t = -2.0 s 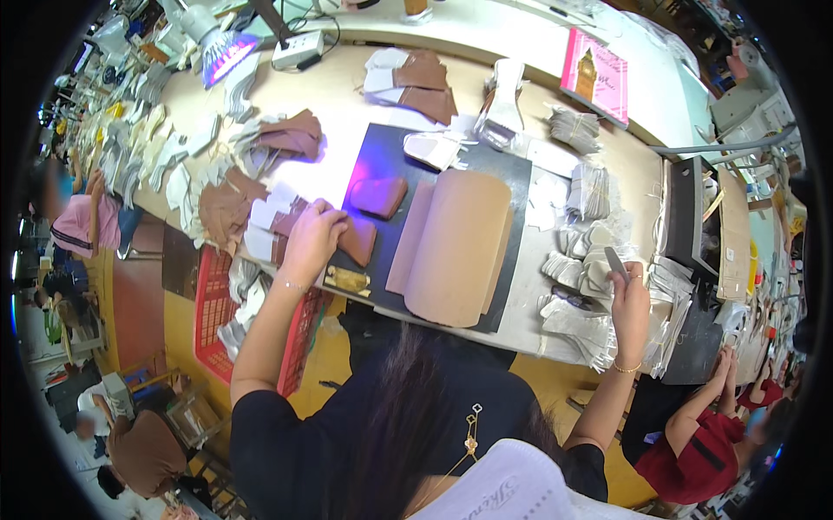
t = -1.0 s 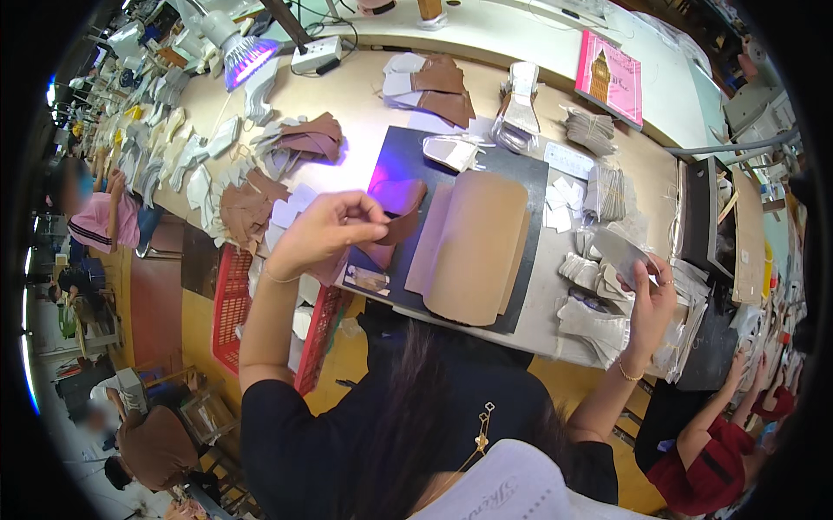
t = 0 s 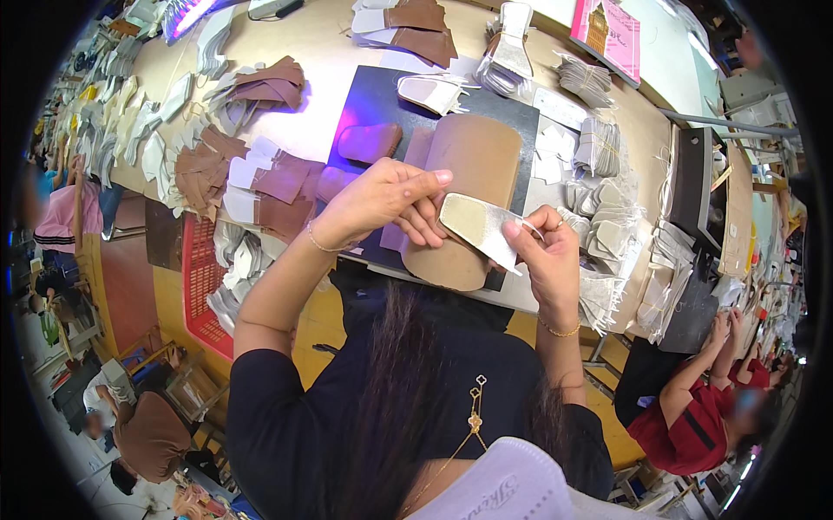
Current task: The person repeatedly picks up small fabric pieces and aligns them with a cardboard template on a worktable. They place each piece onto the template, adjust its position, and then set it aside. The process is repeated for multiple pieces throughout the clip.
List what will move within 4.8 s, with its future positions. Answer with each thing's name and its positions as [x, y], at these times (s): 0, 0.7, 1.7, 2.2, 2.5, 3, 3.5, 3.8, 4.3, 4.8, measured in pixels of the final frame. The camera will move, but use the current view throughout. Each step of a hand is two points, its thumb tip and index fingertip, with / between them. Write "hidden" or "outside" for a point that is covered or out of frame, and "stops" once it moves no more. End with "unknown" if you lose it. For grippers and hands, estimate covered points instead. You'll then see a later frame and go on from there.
brown leather piece: [442, 218] hidden hidden [467, 202] hidden hidden hidden hidden hidden hidden
white fabric piece: [482, 227] [477, 229] [495, 219] [460, 226] [441, 73] [429, 95] stops
brown leather piece: [370, 143] [370, 143] [370, 143] [370, 143] [370, 143] [370, 143] [372, 142] [368, 140] [350, 177] [465, 222]
white fabric piece: hidden hidden hidden hidden hidden hidden [607, 246] [612, 253] [632, 254] [540, 239]
left hand: [446, 172]/[440, 212] [449, 204]/[439, 213] [443, 205]/[432, 208] [433, 201]/[419, 206] [400, 63]/[400, 74] [357, 131]/[352, 112] [354, 141]/[347, 133] [350, 134]/[343, 128] [337, 173]/[332, 170] [459, 183]/[444, 189]
right hand: [508, 225]/[518, 231] [501, 226]/[512, 231] [411, 286]/[423, 201] [506, 278]/[519, 211] [615, 238]/[624, 211] [614, 244]/[620, 230] [614, 255]/[622, 249] [618, 254]/[624, 252] [634, 257]/[640, 251] [558, 238]/[564, 233]

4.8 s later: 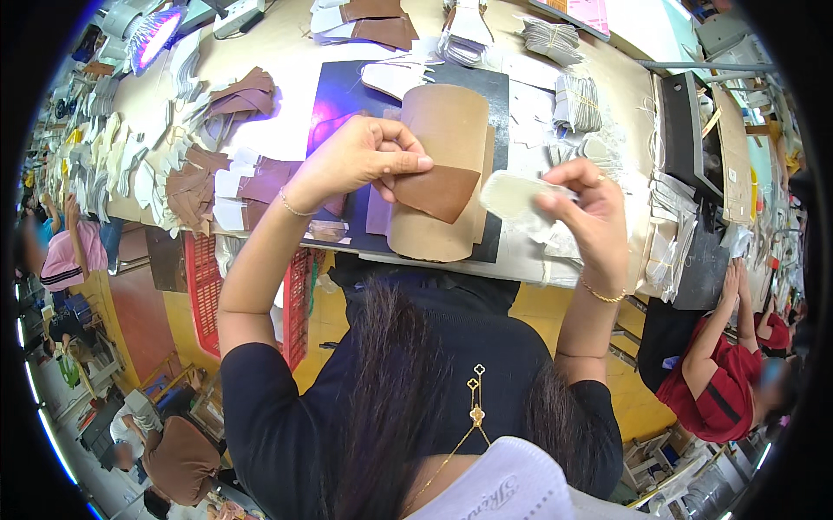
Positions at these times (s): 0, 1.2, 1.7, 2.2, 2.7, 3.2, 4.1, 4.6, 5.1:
white fabric piece: [523, 200] [441, 195] [475, 178] [449, 183] [396, 74] stops
brown leather piece: [324, 188] [324, 188] [324, 188] [324, 188] [324, 188] [324, 188] [328, 194] [301, 187] [444, 210]
white fabric piece: hidden hidden hidden hidden hidden hidden [605, 233] [610, 232] [597, 211]
left hand: [428, 155]/[416, 164] [414, 181]/[410, 179] [390, 174]/[399, 170] [396, 167]/[392, 166] [362, 67]/[353, 70] [311, 179]/[305, 159] [322, 183]/[317, 183] [312, 178]/[306, 176] [434, 185]/[424, 188]
right hand: [538, 194]/[545, 189] [453, 181]/[477, 172] [397, 279]/[376, 189] [498, 239]/[510, 169] [616, 206]/[608, 179] [617, 212]/[614, 200] [620, 236]/[622, 220] [621, 238]/[618, 219] [607, 210]/[608, 196]

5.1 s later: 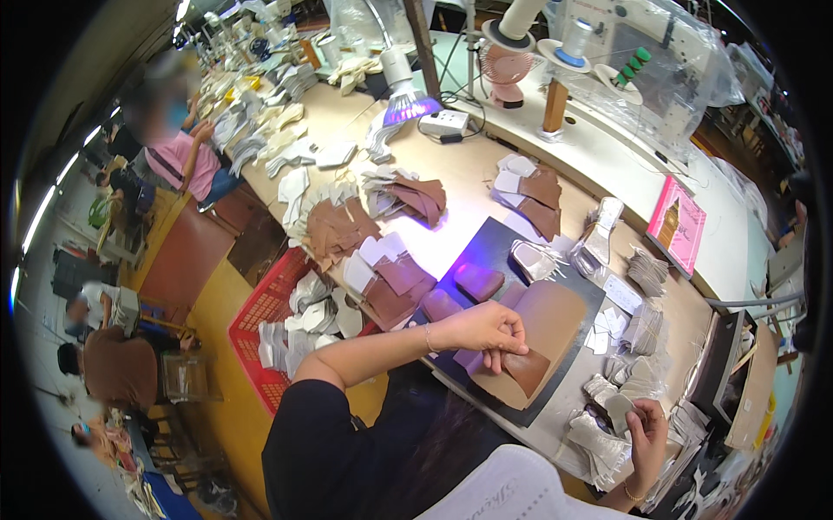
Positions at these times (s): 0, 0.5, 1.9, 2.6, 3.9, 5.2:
brown leather piece: [526, 369] [525, 365] [529, 347] hidden hidden hidden
white fabric piece: [621, 413] [578, 373] [527, 375] [534, 371] [534, 258] [534, 258]
left hand: [525, 350]/[516, 349] [515, 344]/[510, 348] [517, 341]/[508, 351] [504, 341]/[503, 341] [451, 255]/[454, 240] [453, 273]/[448, 260]
right hand: [628, 415]/[633, 405] [585, 374]/[591, 370] [540, 366]/[546, 370] [459, 410]/[485, 346] [629, 422]/[638, 400] [623, 422]/[625, 416]

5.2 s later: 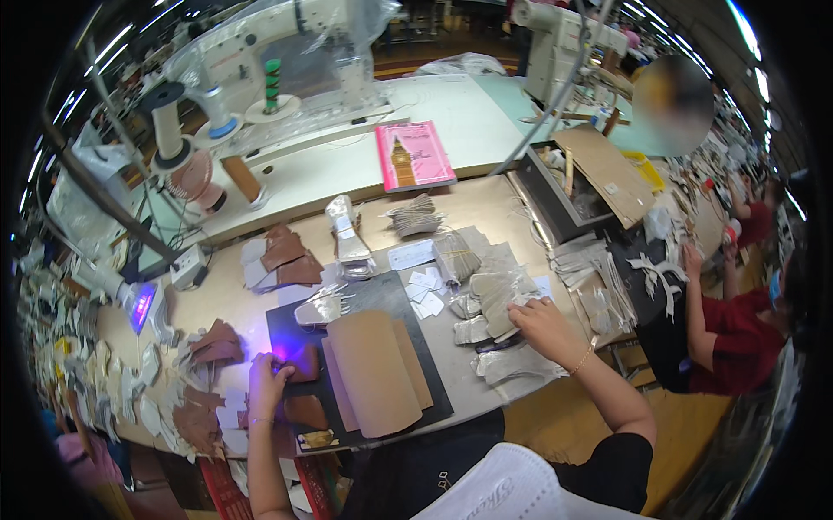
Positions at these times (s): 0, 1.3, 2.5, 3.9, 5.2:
brown leather piece: [299, 364] [284, 351] [342, 393] hidden hidden
white fabric piece: [505, 312] [502, 324] [391, 381] [358, 398] [315, 309]
left hand: [290, 372]/[279, 368] [264, 359]/[253, 358] [345, 362]/[361, 383] [350, 388]/[346, 393] [292, 406]/[283, 390]
right hand: [520, 324]/[516, 319] [512, 326]/[509, 320] [388, 366]/[393, 364] [385, 438]/[354, 373] [525, 317]/[512, 299]

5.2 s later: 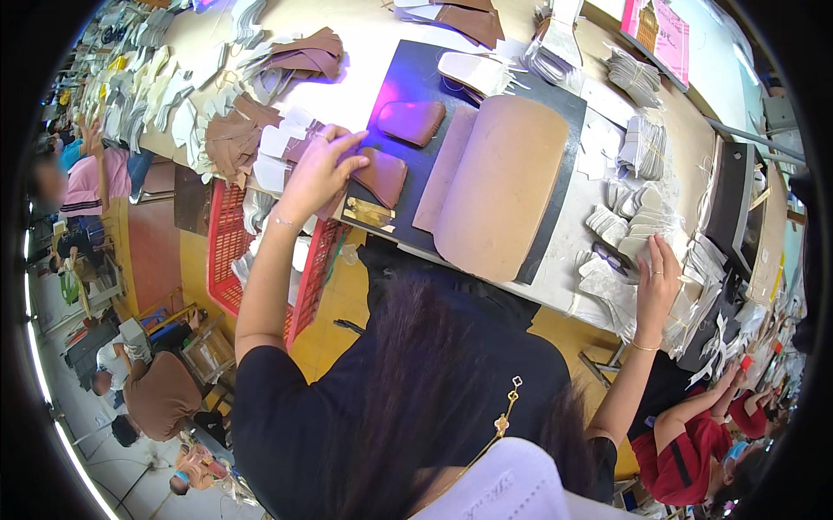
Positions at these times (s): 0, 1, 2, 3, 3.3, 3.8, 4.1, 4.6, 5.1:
brown leather piece: [380, 175] [377, 177] [491, 219] [504, 227] [505, 228] [505, 228] hidden hidden hidden
white fabric piece: [638, 243] [643, 270] [523, 209] [515, 205] [486, 205] [518, 205] [527, 193] [475, 74] [475, 74]
left hand: [363, 160]/[364, 136] [345, 186]/[339, 173] [500, 156]/[486, 186] [490, 191]/[479, 189] [482, 187]/[472, 186] [483, 192]/[478, 182] [479, 176]/[479, 169] [424, 48]/[403, 55] [397, 118]/[398, 94]
right hand: [643, 260]/[653, 237] [651, 267]/[651, 264] [535, 197]/[543, 188] [531, 216]/[575, 161] [474, 263]/[493, 159] [576, 242]/[572, 197] [615, 234]/[628, 203] [659, 254]/[667, 237] [654, 255]/[660, 244]

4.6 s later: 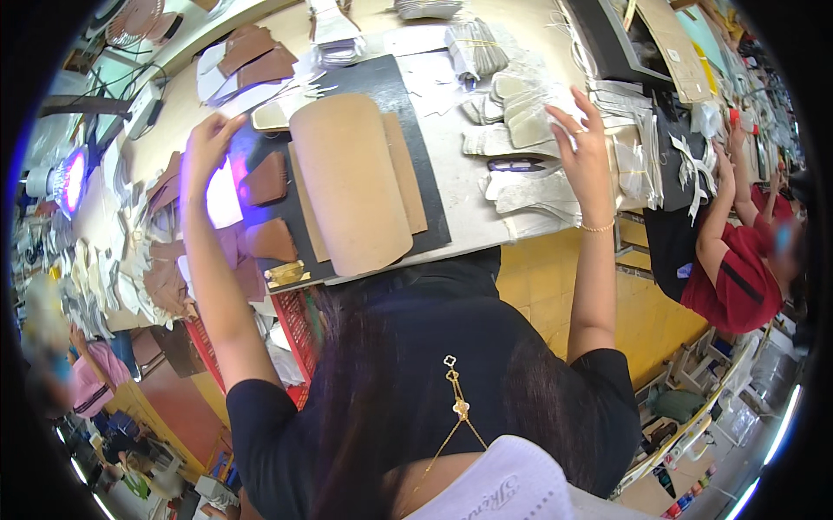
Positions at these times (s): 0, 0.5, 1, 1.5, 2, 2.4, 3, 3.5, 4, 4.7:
brown leather piece: [264, 179] [264, 179] [266, 182] [267, 180] [239, 195] [334, 216] [304, 219] hidden hidden hidden
white fabric piece: hidden [536, 120] [541, 117] [560, 126] [510, 100] [405, 188] [368, 210] [366, 209] [360, 212] [357, 197]
left hand: [243, 118]/[234, 135] [258, 187]/[249, 168] [255, 186]/[247, 175] [258, 186]/[247, 182] [236, 202]/[229, 203] [316, 186]/[324, 205] [309, 180]/[327, 210] [329, 205]/[332, 205] [323, 215]/[323, 212] [304, 194]/[307, 193]
right hand: [557, 127]/[551, 108] [557, 132]/[553, 119] [566, 149]/[550, 126] [572, 132]/[569, 119] [537, 106]/[529, 85] [419, 162]/[421, 159] [371, 185]/[378, 182] [373, 188]/[385, 182] [359, 257]/[335, 187] [408, 252]/[409, 167]

